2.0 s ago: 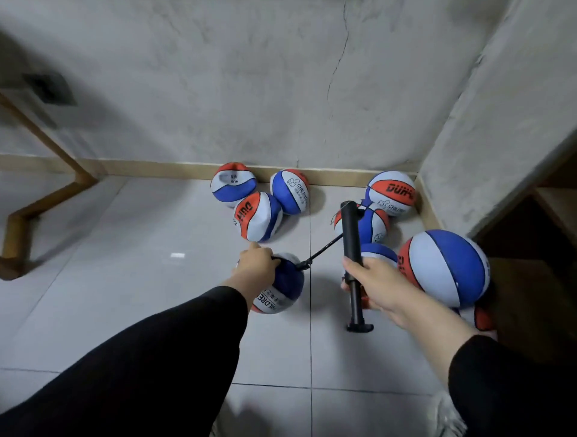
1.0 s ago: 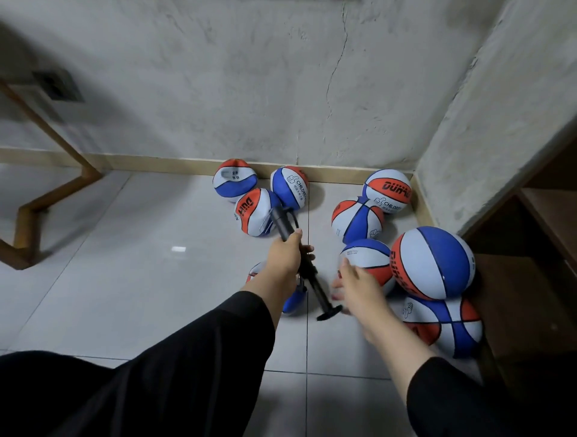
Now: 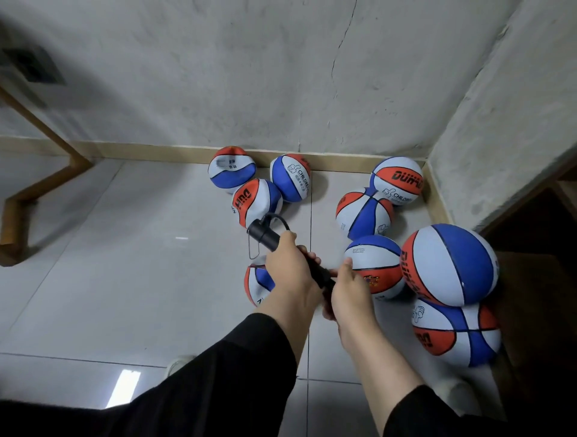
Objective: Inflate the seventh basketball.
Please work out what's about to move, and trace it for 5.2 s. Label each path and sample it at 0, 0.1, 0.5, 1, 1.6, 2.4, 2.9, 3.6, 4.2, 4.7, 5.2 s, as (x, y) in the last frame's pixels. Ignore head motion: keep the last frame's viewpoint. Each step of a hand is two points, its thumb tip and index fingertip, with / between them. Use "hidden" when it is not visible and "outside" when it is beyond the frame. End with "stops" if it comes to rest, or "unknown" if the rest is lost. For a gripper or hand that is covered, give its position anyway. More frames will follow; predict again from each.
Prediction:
black hand pump: (292, 258) (290, 249) (294, 251) (280, 246) (273, 243) (276, 247) (293, 253) (288, 251) (288, 249) (281, 247) (288, 242)
left hand: (298, 238)/(300, 244) (292, 230)/(294, 236) (298, 235)/(300, 238) (285, 228)/(286, 235) (274, 223)/(275, 229) (276, 226)/(283, 236) (292, 235)/(299, 243) (285, 233)/(296, 242) (290, 234)/(303, 243) (277, 226)/(289, 238) (281, 221)/(292, 232)
right hand: (348, 256)/(324, 275) (356, 257)/(334, 275) (356, 253)/(335, 270) (370, 259)/(351, 276) (370, 253)/(350, 273) (371, 263)/(350, 281) (355, 252)/(333, 268) (351, 249)/(328, 263) (354, 243)/(333, 252) (376, 258)/(354, 270) (369, 237)/(347, 251)

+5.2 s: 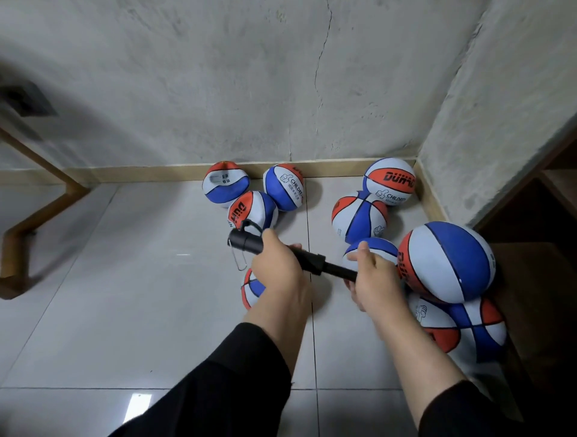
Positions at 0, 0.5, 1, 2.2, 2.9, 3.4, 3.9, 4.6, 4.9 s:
black hand pump: (282, 254) (283, 261) (268, 252) (286, 263) (290, 267) (274, 258) (282, 255) (289, 256) (267, 253)
left hand: (274, 234)/(286, 243) (284, 243)/(296, 252) (260, 234)/(271, 243) (287, 247)/(299, 254) (291, 253)/(298, 258) (269, 240)/(279, 247) (276, 237)/(287, 246) (288, 241)/(298, 248) (264, 237)/(273, 246)
right hand: (362, 242)/(342, 258) (350, 252)/(332, 272) (373, 258)/(354, 278) (345, 257)/(327, 271) (346, 263)/(330, 283) (369, 268)/(353, 292) (353, 257)/(334, 279) (344, 249)/(325, 263) (368, 262)/(351, 281)

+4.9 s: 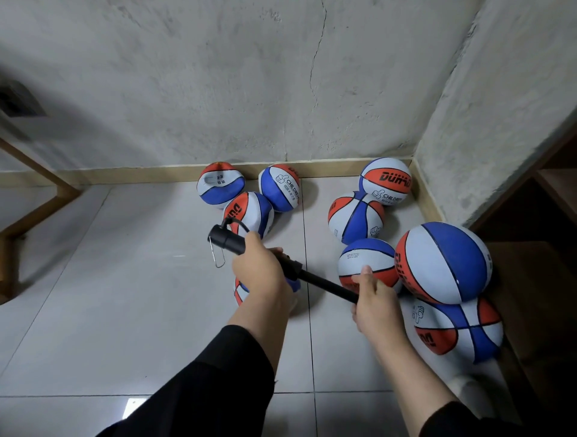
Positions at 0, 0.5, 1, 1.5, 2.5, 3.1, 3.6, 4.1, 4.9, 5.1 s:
black hand pump: (262, 256) (284, 262) (276, 260) (268, 259) (276, 259) (259, 250) (285, 256) (274, 257) (258, 257) (272, 260)
left hand: (259, 239)/(268, 248) (284, 244)/(294, 252) (277, 241)/(288, 251) (260, 240)/(269, 248) (275, 241)/(287, 251) (253, 230)/(261, 239) (287, 242)/(299, 250) (277, 238)/(289, 247) (258, 240)/(264, 248) (276, 242)/(287, 250)
right hand: (365, 264)/(348, 283) (341, 249)/(324, 277) (353, 257)/(336, 284) (365, 261)/(349, 285) (356, 259)/(341, 291) (368, 262)/(347, 282) (346, 249)/(327, 265) (357, 254)/(340, 282) (354, 243)/(343, 271) (338, 235)/(328, 257)

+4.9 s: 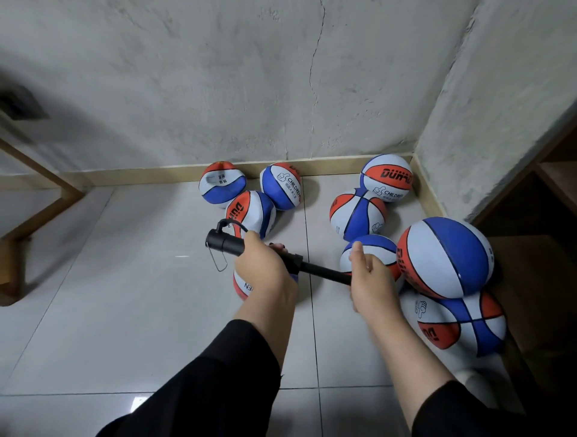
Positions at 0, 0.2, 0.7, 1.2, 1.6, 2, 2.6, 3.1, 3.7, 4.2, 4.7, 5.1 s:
black hand pump: (261, 254) (275, 256) (268, 250) (290, 259) (263, 252) (284, 255) (264, 249) (289, 257) (268, 245) (297, 254) (273, 251) (290, 259)
left hand: (260, 237)/(267, 244) (278, 239)/(289, 246) (264, 234)/(271, 241) (299, 242)/(307, 252) (262, 236)/(269, 243) (286, 241)/(296, 248) (264, 229)/(274, 239) (293, 240)/(302, 249) (262, 224)/(266, 232) (300, 239)/(309, 245) (271, 231)/(276, 236) (296, 243)/(307, 257)
right hand: (356, 239)/(346, 267) (340, 230)/(330, 253) (369, 253)/(346, 264) (351, 240)/(327, 260) (361, 254)/(346, 274) (352, 241)/(331, 266) (369, 254)/(351, 271) (345, 243)/(323, 261) (370, 248)/(354, 270) (350, 244)/(326, 268) (359, 269)/(341, 296) (343, 252)/(326, 290)

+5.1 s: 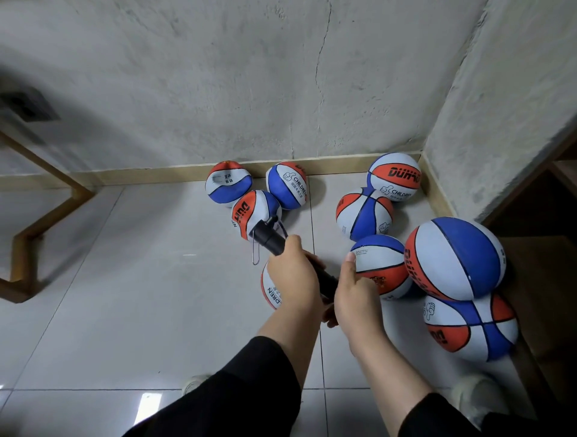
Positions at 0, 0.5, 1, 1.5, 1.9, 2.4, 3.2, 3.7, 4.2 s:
black hand pump: (296, 259) (272, 244) (286, 250) (278, 250) (286, 251) (267, 254) (270, 251) (290, 256) (256, 248)
left hand: (301, 244)/(313, 258) (267, 220)/(274, 232) (286, 229)/(291, 240) (280, 227)/(283, 237) (290, 230)/(295, 243) (266, 230)/(270, 240) (268, 227)/(272, 238) (291, 234)/(310, 252) (251, 222)/(256, 235)
right hand: (349, 253)/(332, 291) (323, 281)/(325, 298) (337, 268)/(329, 306) (321, 270)/(335, 305) (337, 261)/(333, 298) (334, 270)/(337, 310) (334, 264)/(335, 306) (339, 258)/(330, 295) (349, 267)/(353, 306)

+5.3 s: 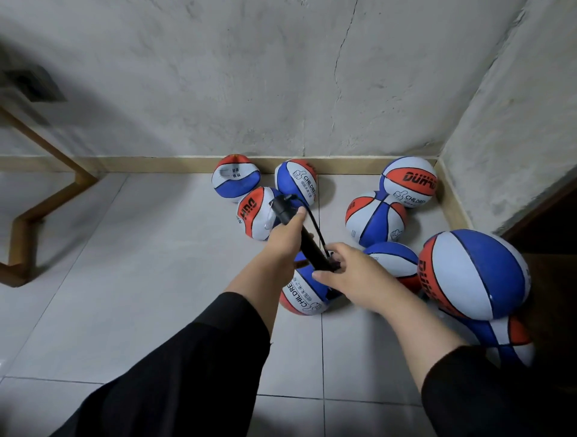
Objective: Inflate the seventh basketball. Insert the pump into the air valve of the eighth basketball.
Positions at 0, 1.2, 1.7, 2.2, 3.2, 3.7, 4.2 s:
black hand pump: (304, 241) (318, 242) (314, 237) (324, 238) (340, 226) (398, 113) (395, 126)
red, white and blue basketball: (306, 283) (287, 263) (289, 263) (290, 266) (286, 242) (335, 133) (356, 136)
left hand: (306, 208)/(309, 227) (301, 277)/(277, 239) (308, 283)/(284, 236) (309, 291)/(290, 241) (281, 235)/(261, 242) (332, 137)/(313, 140) (353, 156)/(343, 150)
right hand: (314, 270)/(320, 247) (296, 242)/(313, 250) (303, 247)/(307, 247) (315, 247)/(319, 248) (318, 231)/(317, 230) (371, 124)/(371, 123) (375, 134)/(375, 135)

